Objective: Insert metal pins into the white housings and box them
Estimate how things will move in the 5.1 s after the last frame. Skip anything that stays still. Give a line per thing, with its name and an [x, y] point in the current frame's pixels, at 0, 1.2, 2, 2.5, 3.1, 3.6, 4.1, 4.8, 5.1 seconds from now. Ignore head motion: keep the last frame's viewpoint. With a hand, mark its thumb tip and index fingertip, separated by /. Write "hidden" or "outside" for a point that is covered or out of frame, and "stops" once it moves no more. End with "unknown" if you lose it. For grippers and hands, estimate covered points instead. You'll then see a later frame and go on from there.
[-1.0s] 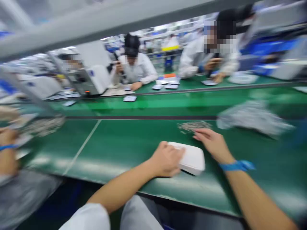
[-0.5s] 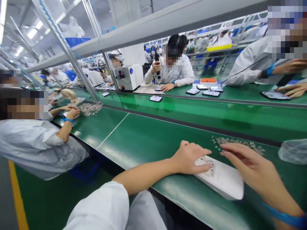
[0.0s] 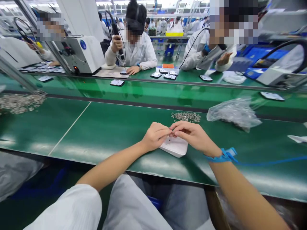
white plastic housing: [174, 145] [166, 139] [181, 150] [181, 150] [180, 149] stops
left hand: [168, 133]/[171, 133] [163, 125]/[161, 123] [182, 170]/[180, 155] [182, 168]/[178, 155] [184, 175]/[180, 157] [183, 172]/[179, 158] [184, 171]/[178, 158] [184, 174]/[179, 159] [185, 175]/[180, 156]
right hand: [173, 131]/[173, 135] [166, 125]/[166, 126] [179, 141]/[178, 143] [180, 141]/[180, 145] [180, 143]/[180, 145] [182, 151]/[178, 147] [182, 152]/[176, 148] [182, 153]/[176, 151] [183, 143]/[180, 139]

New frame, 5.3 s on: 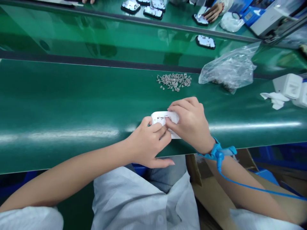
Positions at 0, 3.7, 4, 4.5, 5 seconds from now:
white plastic housing: hidden hidden outside outside [153, 76]
right hand: [168, 115]/[168, 114] outside outside outside [139, 82]/[153, 68]

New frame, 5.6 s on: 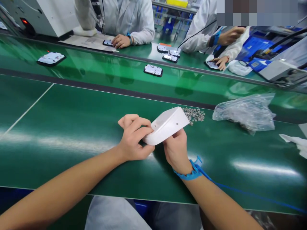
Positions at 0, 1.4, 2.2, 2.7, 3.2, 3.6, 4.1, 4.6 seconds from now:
white plastic housing: [166, 126] [170, 127] [167, 134] [170, 134] [168, 129] [168, 128] [156, 128] [164, 127]
left hand: [148, 137]/[152, 135] [150, 142]/[154, 134] [152, 144]/[153, 135] [155, 143]/[154, 136] [155, 134]/[153, 132] [153, 128]/[155, 124] [154, 132]/[157, 125] unknown
right hand: [156, 130]/[164, 122] [155, 135]/[168, 124] [157, 136]/[161, 128] [157, 138]/[164, 130] [158, 145]/[161, 124] [167, 147]/[160, 132] [149, 139]/[152, 138] [153, 136]/[152, 131]

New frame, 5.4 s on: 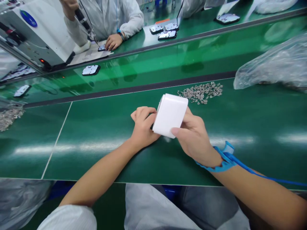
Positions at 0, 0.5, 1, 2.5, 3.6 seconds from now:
white plastic housing: [170, 116] outside outside hidden outside
left hand: [163, 123]/[160, 118] [156, 114]/[149, 108] [153, 113]/[146, 106] stops
right hand: [170, 129]/[164, 123] outside outside unknown

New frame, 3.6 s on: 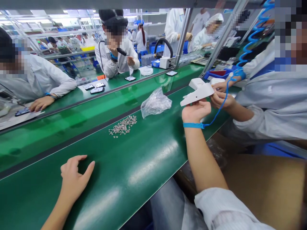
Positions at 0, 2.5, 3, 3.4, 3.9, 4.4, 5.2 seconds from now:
white plastic housing: [199, 95] [133, 156] [113, 158] [102, 159] [101, 159] [116, 173] [115, 177]
left hand: [93, 162]/[87, 158] [98, 174]/[98, 171] unknown
right hand: [202, 102]/[203, 98] [149, 178]/[133, 173] unknown

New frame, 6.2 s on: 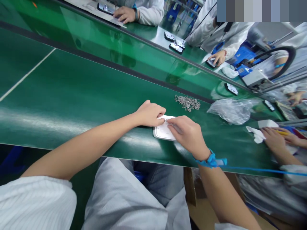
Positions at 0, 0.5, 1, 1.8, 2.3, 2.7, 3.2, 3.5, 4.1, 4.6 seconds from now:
white plastic housing: [169, 128] [168, 128] [171, 128] [182, 117] [186, 118] [189, 125] [191, 126] [197, 136] [187, 125] [183, 114]
left hand: [162, 120]/[156, 118] [163, 120]/[156, 118] [162, 123]/[155, 118] [169, 117]/[162, 105] [176, 122]/[171, 111] [172, 128]/[162, 119] [173, 128]/[174, 123] [174, 144]/[163, 133] [173, 119]/[172, 115] [175, 114]/[171, 104]
right hand: [170, 124]/[167, 122] [170, 124]/[165, 125] [202, 116]/[202, 115] [195, 127]/[197, 110] [191, 126]/[197, 112] [198, 131]/[209, 115] [196, 134]/[212, 117] [206, 149]/[223, 124] [211, 148]/[240, 120] [233, 136]/[242, 120]

